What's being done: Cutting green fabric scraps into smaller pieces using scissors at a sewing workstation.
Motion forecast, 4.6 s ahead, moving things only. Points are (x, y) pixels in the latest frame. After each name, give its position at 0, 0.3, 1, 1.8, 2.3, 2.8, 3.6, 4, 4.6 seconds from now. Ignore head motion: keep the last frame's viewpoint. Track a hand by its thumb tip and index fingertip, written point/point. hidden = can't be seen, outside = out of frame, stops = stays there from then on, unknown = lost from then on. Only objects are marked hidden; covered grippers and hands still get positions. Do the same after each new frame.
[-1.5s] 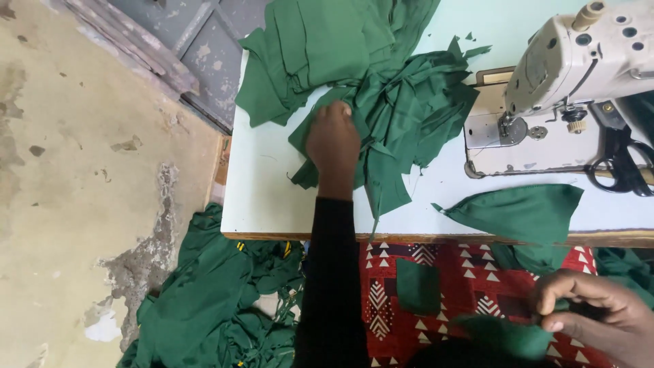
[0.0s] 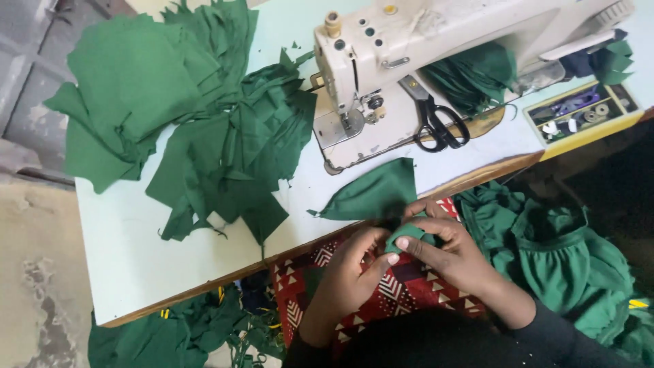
green triangular fabric piece: (407, 238) (404, 244) (372, 195) (362, 187) (362, 187) hidden hidden hidden hidden
green triangular fabric piece: hidden hidden (430, 222) (401, 250) (392, 213) (376, 194) (373, 188) stops
green triangular fabric piece: (262, 213) (262, 213) (262, 213) (262, 213) (262, 213) (262, 213) (266, 260) (319, 299) (365, 307)
left hand: (395, 255)/(393, 241) (382, 239)/(387, 231) (337, 207)/(330, 202) (395, 247)/(381, 242) (340, 226)/(339, 220) (319, 208)/(320, 205) (255, 271)/(246, 273) (301, 286)/(292, 275) (233, 216)/(224, 216)
right hand: (400, 240)/(401, 249) (407, 238)/(407, 241) (401, 174)/(415, 176) (397, 229)/(396, 236) (412, 182)/(420, 176) (400, 163)/(409, 151) (349, 236)/(333, 190) (319, 286)/(312, 274) (353, 307)/(353, 301)

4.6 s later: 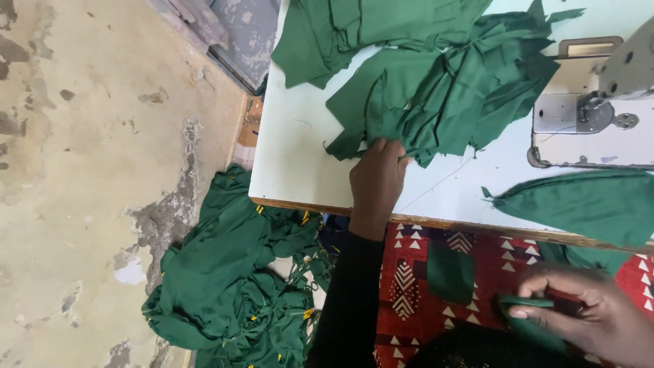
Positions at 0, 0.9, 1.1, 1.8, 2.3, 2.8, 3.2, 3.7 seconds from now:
green triangular fabric piece: (531, 323) (645, 314) outside outside outside (616, 268) (595, 203) (600, 197)
green fabric scrap: (393, 133) (606, 288) (636, 286) (606, 203) (627, 200) (627, 200) hidden hidden
left hand: (410, 162)/(402, 158) (614, 271)/(615, 269) (613, 292)/(600, 287) (538, 195)/(528, 194) (609, 240)/(572, 196) (589, 276)/(579, 269) (536, 200)/(538, 190) (506, 215)/(499, 214)
right hand: (518, 315)/(520, 309) (621, 271)/(595, 268) (636, 284)/(614, 283) outside outside/(650, 269) (646, 247)/(648, 245) (645, 179)/outside (569, 256)/(563, 256)

